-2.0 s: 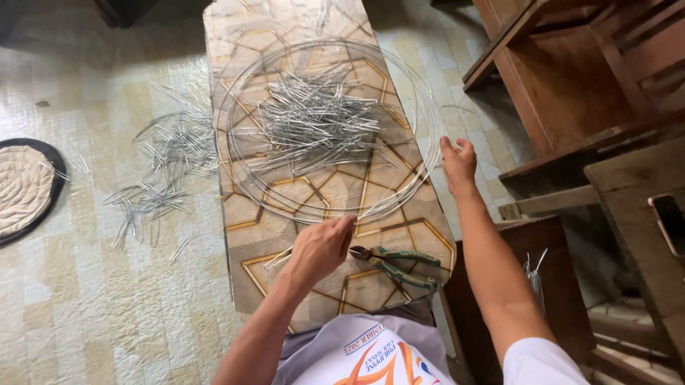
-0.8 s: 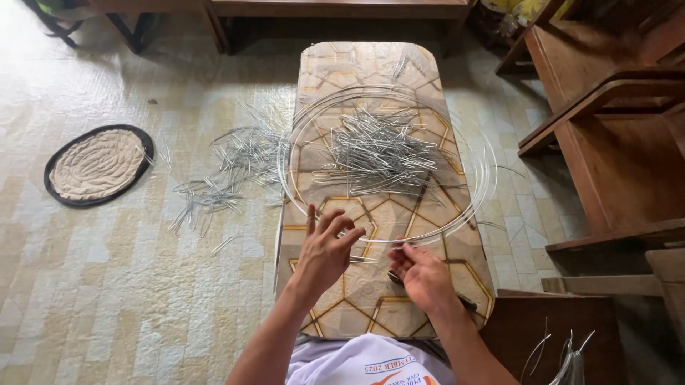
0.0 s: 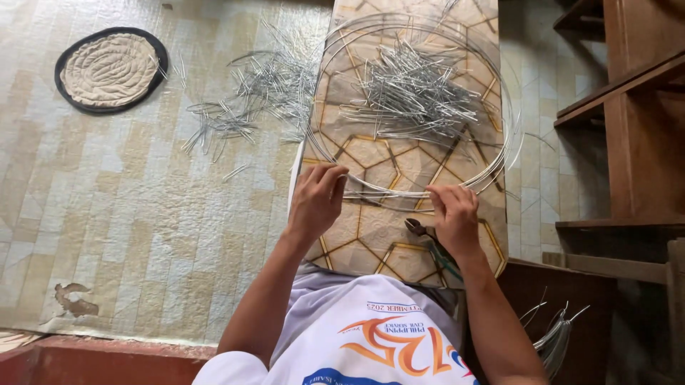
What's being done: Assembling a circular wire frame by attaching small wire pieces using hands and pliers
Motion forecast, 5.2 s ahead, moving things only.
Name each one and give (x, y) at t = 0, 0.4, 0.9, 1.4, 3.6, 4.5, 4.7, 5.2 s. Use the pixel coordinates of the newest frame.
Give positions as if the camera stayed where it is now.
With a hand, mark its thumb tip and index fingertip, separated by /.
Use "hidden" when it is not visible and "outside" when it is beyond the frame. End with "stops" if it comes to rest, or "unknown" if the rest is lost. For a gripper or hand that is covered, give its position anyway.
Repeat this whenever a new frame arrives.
large coil of silver wire: (409, 107) (412, 109) (414, 112) (424, 110) (406, 102) (416, 107) (410, 107) (427, 110)
small bunch of short wire pieces: (362, 197) (361, 210) (336, 236) (356, 239) hidden hidden hidden (358, 119)
left hand: (346, 179)/(350, 170) (340, 212)/(342, 207) (336, 223)/(326, 229) (341, 222)/(325, 231) (327, 209)/(318, 223) (359, 197)/(343, 208) (380, 187)/(366, 199) (344, 123)/(342, 142)
right hand: (429, 195)/(426, 190) (424, 198)/(424, 193) (422, 201)/(422, 198) (421, 200)/(421, 197) (416, 187)/(414, 185) (415, 194)/(413, 190) (414, 195)/(412, 189) (416, 188)/(419, 192)

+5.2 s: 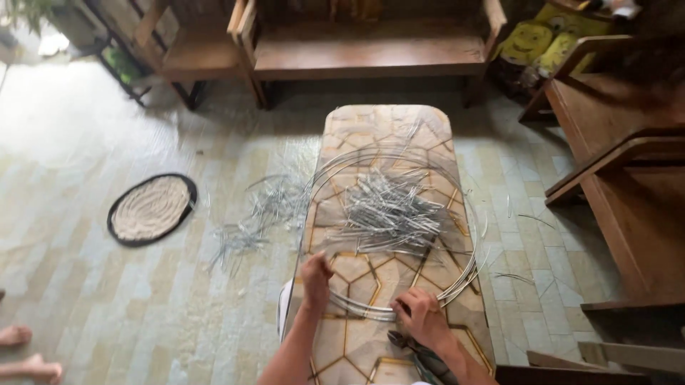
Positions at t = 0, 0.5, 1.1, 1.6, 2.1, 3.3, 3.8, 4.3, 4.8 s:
large coil of silver wire: (391, 233) (394, 231) (386, 227) (377, 240) (374, 240) (376, 226) stops
small bunch of short wire pieces: (324, 258) (338, 252) (375, 263) (368, 282) (360, 287) (357, 281) (358, 282) (353, 282) (353, 285)
left hand: (323, 252)/(322, 269) (328, 253)/(327, 270) (365, 273)/(366, 273) (369, 289)/(369, 285) (356, 283)/(360, 279) (340, 273)/(346, 265) (340, 274)/(347, 268) (341, 272)/(345, 270) (339, 274)/(342, 272)
right hand: (392, 304)/(397, 307) (391, 303)/(398, 307) (397, 299)/(399, 296) (398, 298)/(402, 283) (391, 301)/(398, 299) (393, 298)/(399, 297) (393, 298)/(398, 297) (387, 301)/(393, 294) (382, 301)/(378, 294)

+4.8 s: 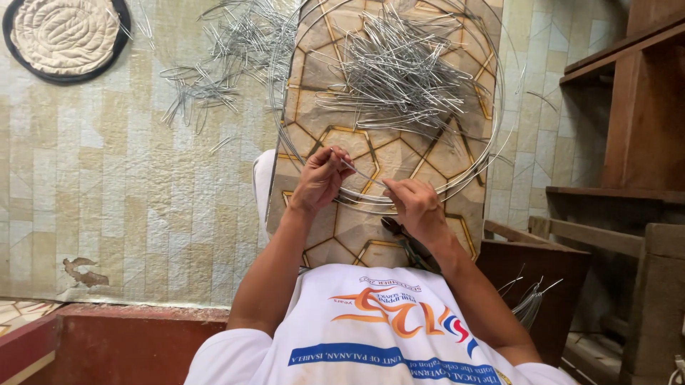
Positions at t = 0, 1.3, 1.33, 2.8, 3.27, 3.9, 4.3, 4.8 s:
small bunch of short wire pieces: (351, 168) (374, 195) (373, 195) (356, 214) (354, 218) (350, 224) stops
left hand: (335, 154)/(340, 152) (376, 198)/(377, 195) (376, 198)/(377, 195) (345, 228)/(355, 217) (389, 203)/(391, 200) (409, 231)/(412, 223) (408, 233)/(405, 225) (408, 232)/(403, 226)
right hand: (386, 192)/(383, 183) (397, 200)/(396, 199) (396, 200)/(395, 199) (391, 201)/(388, 199) (392, 202)/(393, 195) (400, 216)/(422, 211) (405, 217)/(423, 213) (411, 215)/(422, 212)

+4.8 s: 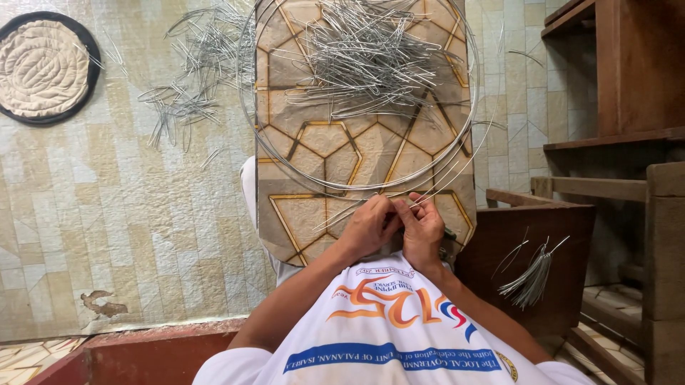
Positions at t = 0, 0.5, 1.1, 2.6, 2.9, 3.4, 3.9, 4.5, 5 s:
left hand: (398, 218)/(392, 213) (401, 207)/(397, 198) (409, 188)/(405, 196) (379, 199)/(364, 214) (380, 206)/(363, 216) (377, 207)/(363, 217) (381, 203)/(364, 216) (384, 212)/(374, 204) (387, 216)/(375, 210)
right hand: (397, 200)/(409, 195) (404, 197)/(410, 197) (395, 218)/(394, 211) (401, 199)/(395, 185) (402, 198)/(396, 196) (400, 199)/(396, 198) (400, 198)/(397, 197) (404, 191)/(398, 190) (403, 193)/(399, 192)

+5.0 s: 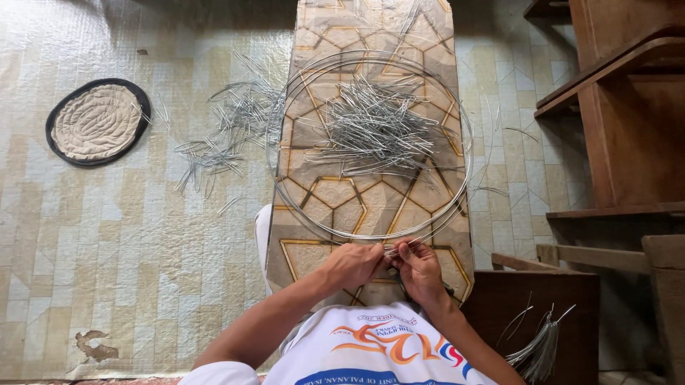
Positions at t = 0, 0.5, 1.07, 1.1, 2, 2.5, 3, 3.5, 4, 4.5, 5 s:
left hand: (386, 263)/(375, 258) (387, 261)/(376, 260) (382, 264)/(382, 258) (381, 264)/(382, 259) (381, 256)/(390, 244) (379, 259)/(391, 248) (385, 264)/(379, 259) (382, 255)/(378, 253) (375, 241)/(371, 242) (367, 242)/(371, 240) (353, 248)/(348, 250)
right hand: (403, 244)/(399, 243) (403, 244)/(399, 244) (404, 242)/(399, 243) (404, 242)/(399, 243) (402, 238)/(399, 239) (401, 238)/(399, 239) (401, 243)/(398, 242) (403, 238)/(400, 234) (400, 262)/(406, 249) (383, 240)/(377, 233) (385, 245)/(372, 241)

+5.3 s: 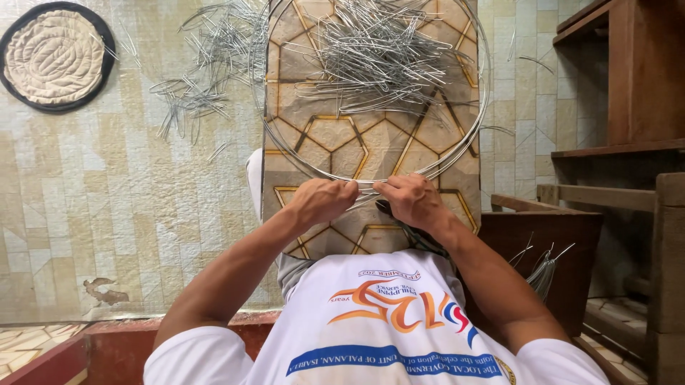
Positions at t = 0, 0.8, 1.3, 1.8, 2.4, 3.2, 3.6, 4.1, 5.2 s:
large coil of silver wire: (371, 81) (372, 71) (380, 77) (388, 83) (385, 85) (389, 81) (388, 82) (386, 82) (380, 81)
left hand: (352, 197)/(343, 196) (347, 179)/(338, 177) (345, 184)/(335, 178) (349, 176)/(338, 175) (346, 173)/(337, 177) (354, 175)/(347, 168) (366, 180)/(357, 183) stops
right hand: (389, 190)/(373, 184) (383, 180)/(384, 180) (381, 180)/(379, 178) (387, 177)/(386, 183) (382, 177)/(386, 179) (383, 177)/(386, 181) (381, 180)/(380, 177) (379, 179)/(383, 178) (375, 181)/(375, 172)

